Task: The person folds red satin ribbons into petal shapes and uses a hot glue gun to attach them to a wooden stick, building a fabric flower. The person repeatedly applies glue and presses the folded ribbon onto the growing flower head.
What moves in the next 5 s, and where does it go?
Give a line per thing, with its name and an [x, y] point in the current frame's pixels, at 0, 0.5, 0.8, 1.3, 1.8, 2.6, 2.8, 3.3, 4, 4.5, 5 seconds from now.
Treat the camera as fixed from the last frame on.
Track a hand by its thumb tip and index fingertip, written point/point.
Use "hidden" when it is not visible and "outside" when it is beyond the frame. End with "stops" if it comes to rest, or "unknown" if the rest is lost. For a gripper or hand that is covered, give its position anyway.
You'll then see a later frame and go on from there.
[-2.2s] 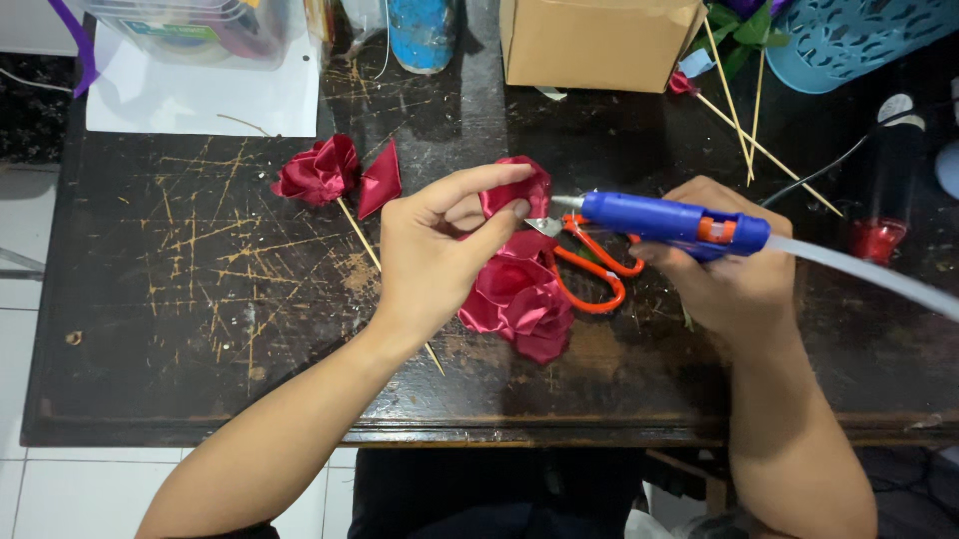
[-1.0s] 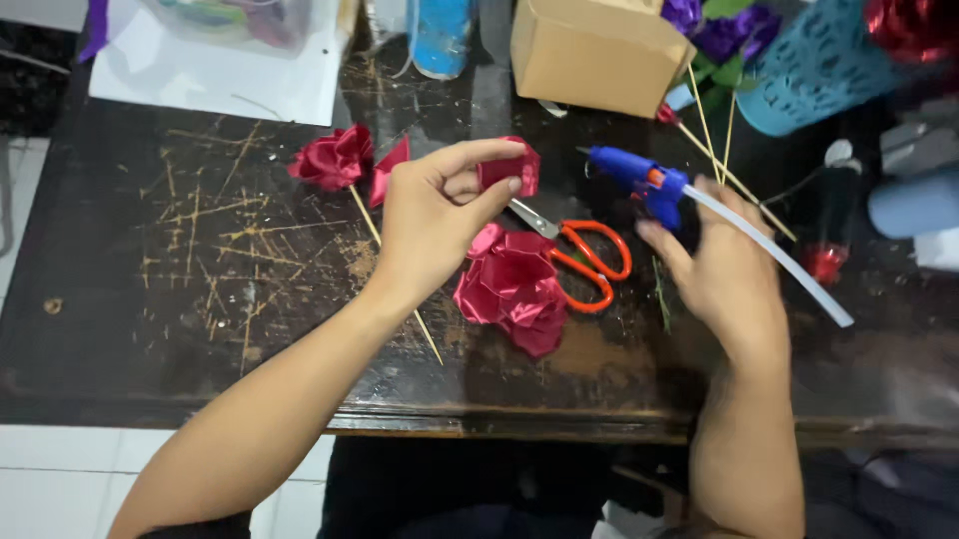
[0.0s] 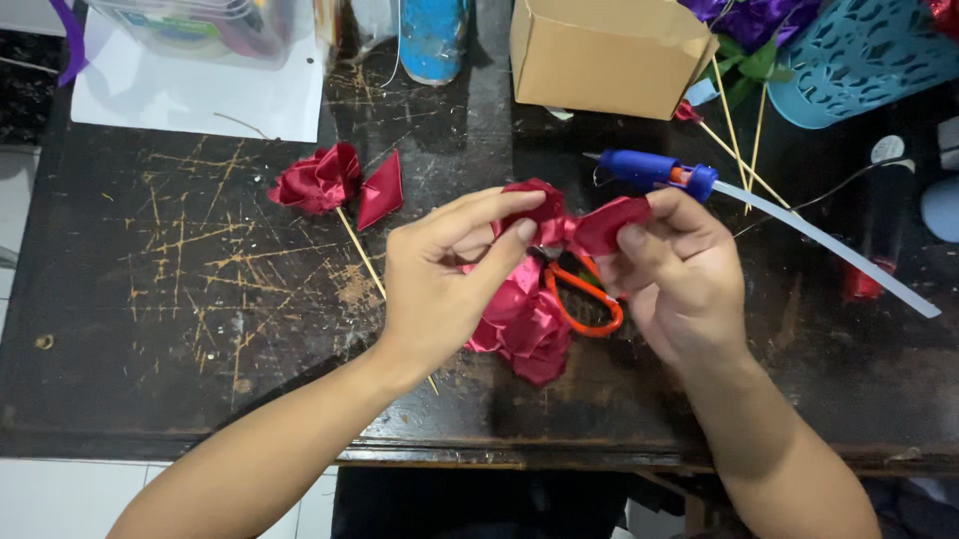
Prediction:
blue hot glue gun: [659, 174] [659, 174] [659, 174] [659, 174] [659, 174] [659, 174] [644, 167] [696, 163] [666, 210] [660, 218] [656, 164]
red satin petal: [532, 211] [532, 229] [532, 237] [544, 249] [536, 249] [459, 160] stops
red satin petal: [608, 225] [586, 228] [590, 236] [599, 247] [591, 248] [496, 148] stops
red satin petal: hidden hidden hidden hidden hidden [562, 232] [563, 230] [522, 186] [529, 205] [510, 191] [477, 173]
left hand: [530, 227]/[538, 204] [553, 254]/[547, 222] [556, 260]/[534, 192] [570, 269]/[546, 200] [563, 261]/[540, 198] [561, 266]/[570, 243] [564, 263]/[562, 255] [520, 205]/[517, 186] [529, 221]/[533, 191] [512, 205]/[512, 178] [489, 186]/[481, 154]
right hand: [628, 232]/[632, 221] [599, 235]/[597, 232] [593, 250]/[599, 225] [579, 253]/[581, 246] [570, 255]/[564, 246] [647, 246]/[724, 186] [635, 214]/[665, 203] [653, 208]/[652, 174] [628, 234]/[668, 221] [623, 240]/[664, 234] [647, 197]/[668, 177]

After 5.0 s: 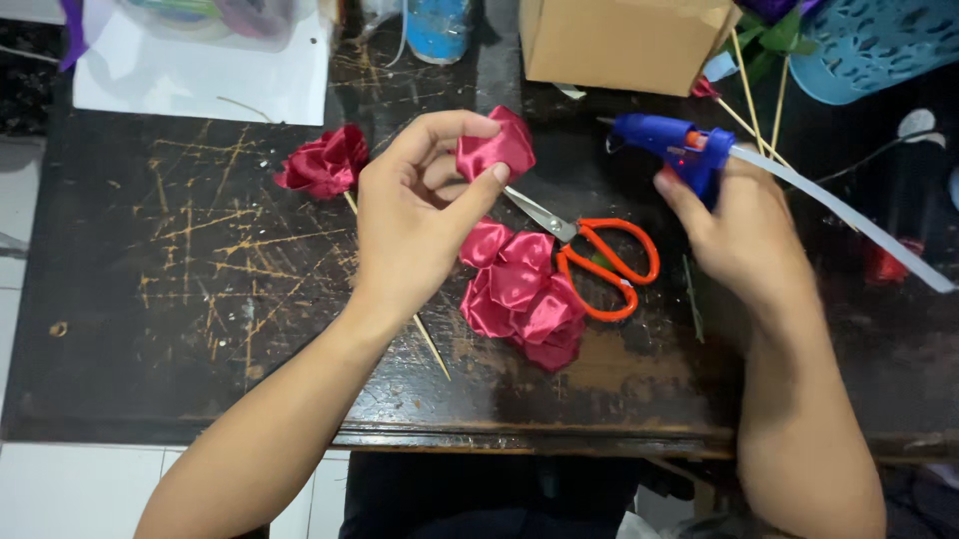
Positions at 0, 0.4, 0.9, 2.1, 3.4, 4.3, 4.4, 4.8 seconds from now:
blue hot glue gun: [676, 144] [671, 141] [671, 141] [671, 141] [670, 129] [705, 201] [702, 200] [680, 218]
red satin petal: [493, 154] [498, 160] [507, 171] [550, 228] [485, 196] [487, 205] [487, 206] [477, 201]
red satin petal: hidden hidden [565, 279] [605, 224] [544, 177] [542, 181] [544, 184] [534, 174]
left hand: [505, 167]/[497, 134] [511, 172]/[505, 138] [516, 179]/[517, 152] [575, 243]/[570, 211] [534, 197]/[540, 166] [545, 205]/[543, 158] [545, 207]/[548, 164] [536, 201]/[537, 157]
right hand: [665, 179]/[686, 158] [575, 273]/[582, 237] [583, 298]/[587, 289] [608, 221]/[655, 218] [668, 176]/[703, 164] [660, 225]/[690, 215] [658, 229]/[692, 211] [642, 237]/[663, 243]

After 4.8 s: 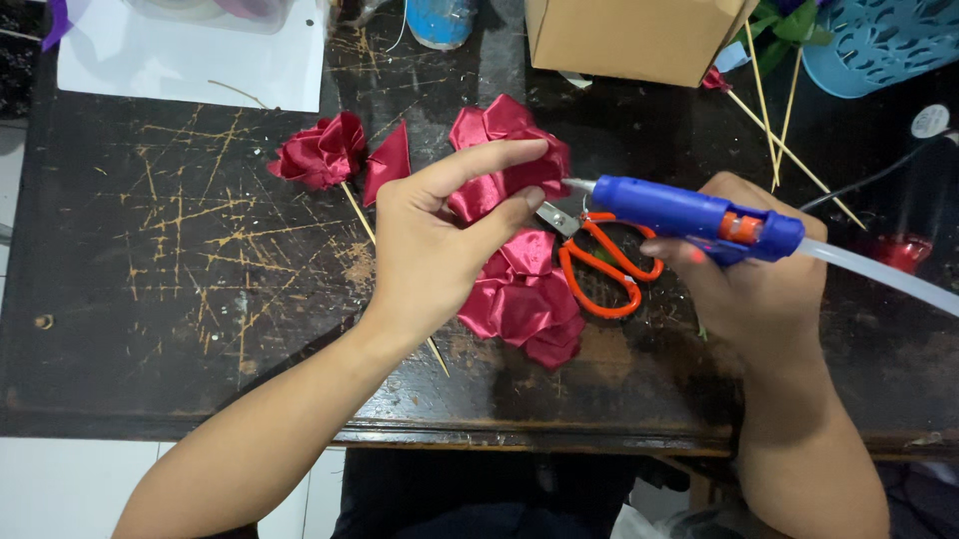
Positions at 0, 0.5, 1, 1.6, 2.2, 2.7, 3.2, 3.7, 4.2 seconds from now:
blue hot glue gun: [695, 216] [682, 145] stops
red satin petal: [479, 193] [466, 180] [455, 176] [457, 174] [466, 180] [503, 217] [519, 236] [527, 251] [520, 256]
red satin petal: [539, 166] [525, 157] [513, 152] [517, 153] [525, 157] [563, 196] [566, 222] [572, 237] [563, 246]
red satin petal: hidden [528, 253] [528, 253] [580, 245] [601, 235] [650, 214] [622, 222] [626, 229] [605, 254]
left hand: [541, 194]/[543, 148] [525, 181]/[525, 132] [513, 172]/[515, 127] [519, 170]/[513, 129] [528, 178]/[526, 134] [558, 214]/[575, 178] [590, 241]/[591, 203] [599, 248]/[602, 211] [588, 260]/[579, 206]
right hand: [649, 233]/[671, 239] [658, 172]/[669, 168] [656, 244]/[732, 215] [601, 268]/[605, 259] [605, 267]/[614, 255] [651, 216]/[705, 160] [617, 229]/[684, 182] [609, 236]/[615, 230] [592, 262]/[598, 250]

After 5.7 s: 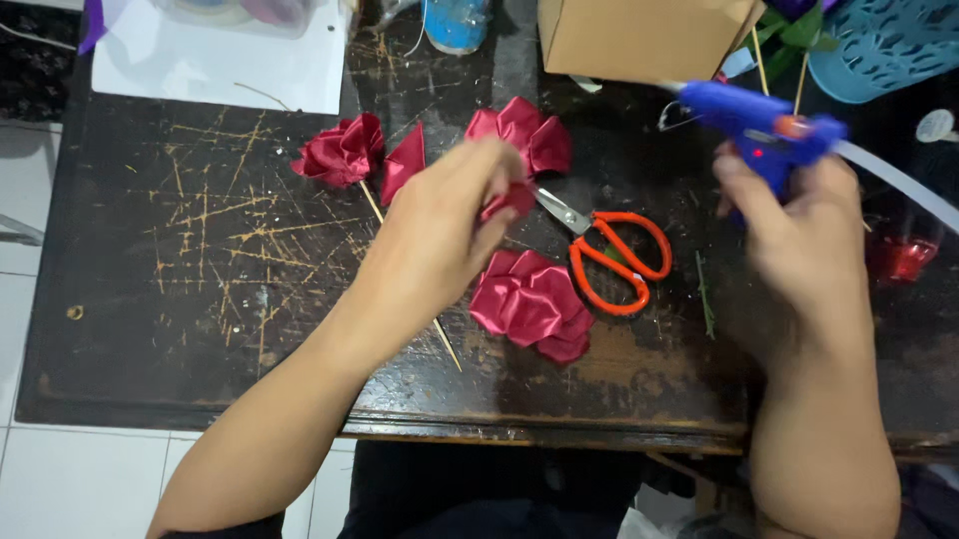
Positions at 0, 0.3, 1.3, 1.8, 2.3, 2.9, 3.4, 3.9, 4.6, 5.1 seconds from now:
blue hot glue gun: [757, 126] [779, 178] [723, 207] [717, 148] [701, 151] stops
red satin petal: [508, 199] [542, 175] [563, 183] [550, 170] [541, 172] [559, 183] [577, 227] [587, 248] [559, 260] [510, 147]
red satin petal: hidden hidden hidden hidden hidden [613, 288] [631, 245] [651, 253] [627, 264] [557, 138]
left hand: [510, 216]/[512, 193] [556, 189]/[501, 194] [561, 198]/[567, 156] [548, 181]/[552, 148] [544, 179]/[555, 148] [560, 194]/[571, 161] [600, 241]/[600, 217] [620, 263]/[618, 239] [605, 272]/[621, 202] [505, 157]/[492, 78]
right hand: [727, 161]/[726, 156] [718, 195]/[746, 179] [674, 232]/[708, 213] [689, 179]/[703, 180] [694, 222]/[752, 250] [623, 288]/[639, 250] [647, 242]/[696, 219] [614, 260]/[619, 244] [608, 265]/[608, 253] [654, 236]/[674, 252]

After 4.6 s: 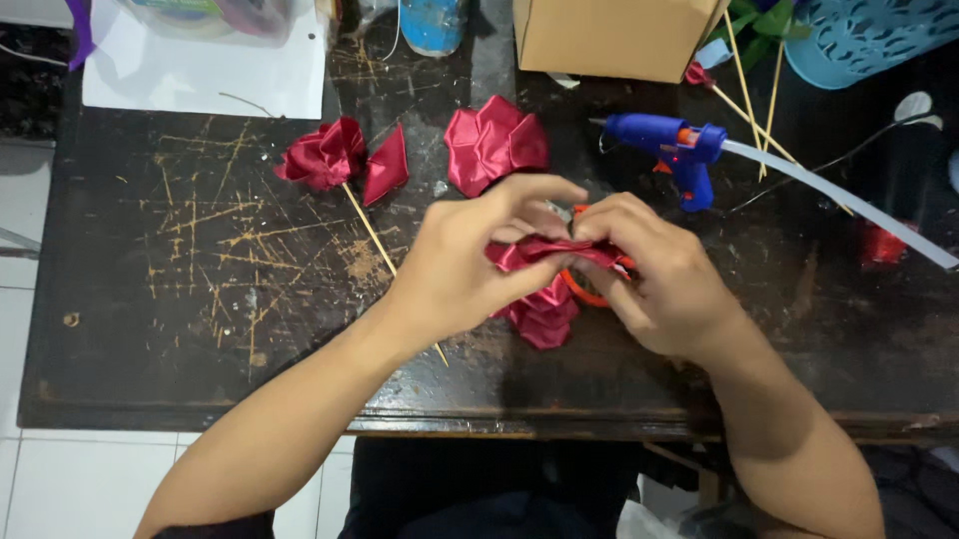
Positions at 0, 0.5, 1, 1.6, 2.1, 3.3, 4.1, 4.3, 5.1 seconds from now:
blue hot glue gun: [667, 141] [667, 141] [667, 141] [732, 135] [682, 206] [663, 152] stops
red satin petal: [523, 255] [472, 149] [477, 140] stops
red satin petal: [587, 255] [517, 138] stops
red satin petal: hidden hidden [490, 272] [500, 227] [515, 197] [499, 184] [495, 183] [498, 184] [538, 214]
red satin petal: hidden hidden hidden [521, 282] [521, 282] [521, 282] [521, 282] [528, 286] [622, 211]
left hand: [570, 264]/[578, 196] [474, 159]/[455, 84] [500, 301]/[501, 247] [504, 219]/[506, 221] [516, 196]/[526, 181] [504, 192]/[513, 169] [501, 180]/[511, 171] [505, 180]/[515, 171] [548, 224]/[556, 199]
right hand: [577, 258]/[576, 247] [622, 229]/[642, 243] [665, 218]/[722, 143] [693, 157]/[697, 157] [642, 228]/[661, 212] [654, 173]/[664, 174] [526, 306]/[523, 284] [534, 308]/[510, 259] [631, 217]/[645, 198]

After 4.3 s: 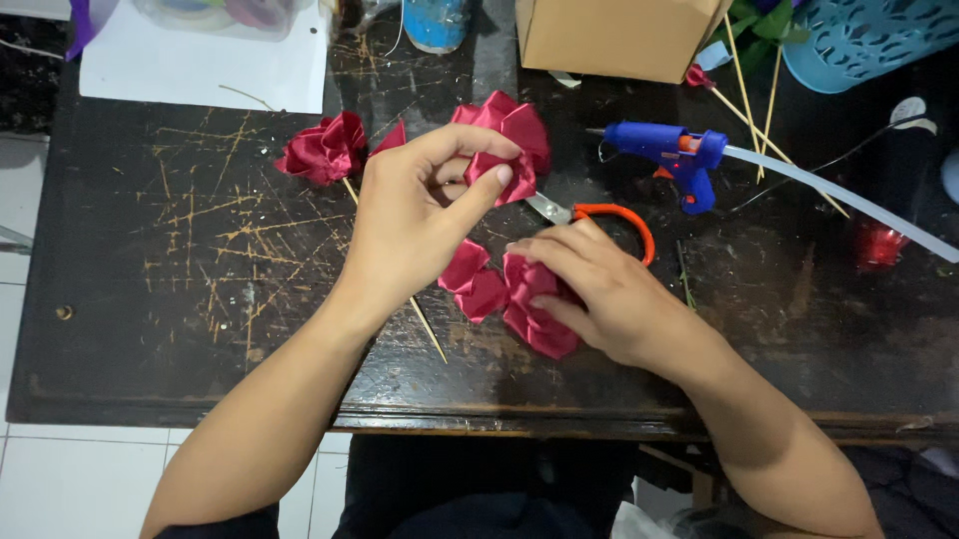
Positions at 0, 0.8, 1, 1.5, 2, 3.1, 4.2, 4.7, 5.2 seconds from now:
blue hot glue gun: [665, 147] [665, 147] [665, 147] [665, 147] [665, 147] [665, 142] [692, 211] [686, 159] [688, 152]
red satin petal: [502, 175] [542, 205] [547, 214] [544, 229] [545, 240] [489, 187] [485, 198] [463, 175] [437, 159]
red satin petal: [530, 279] [628, 204] [607, 220] [598, 230] [599, 244] [546, 167] [535, 186] [516, 160] [480, 145]
left hand: [509, 171]/[520, 162] [552, 216]/[561, 191] [558, 223]/[567, 191] [572, 241]/[575, 206] [577, 249]/[575, 204] [546, 190]/[540, 152] [548, 199]/[551, 160] [518, 172]/[522, 138] [480, 139]/[492, 115]
right hand: [534, 303]/[512, 252] [635, 211]/[649, 192] [611, 224]/[624, 205] [593, 234]/[612, 213] [574, 260]/[580, 253] [654, 192]/[688, 147] [650, 231]/[683, 215] [670, 179]/[676, 181] [613, 237]/[637, 240]

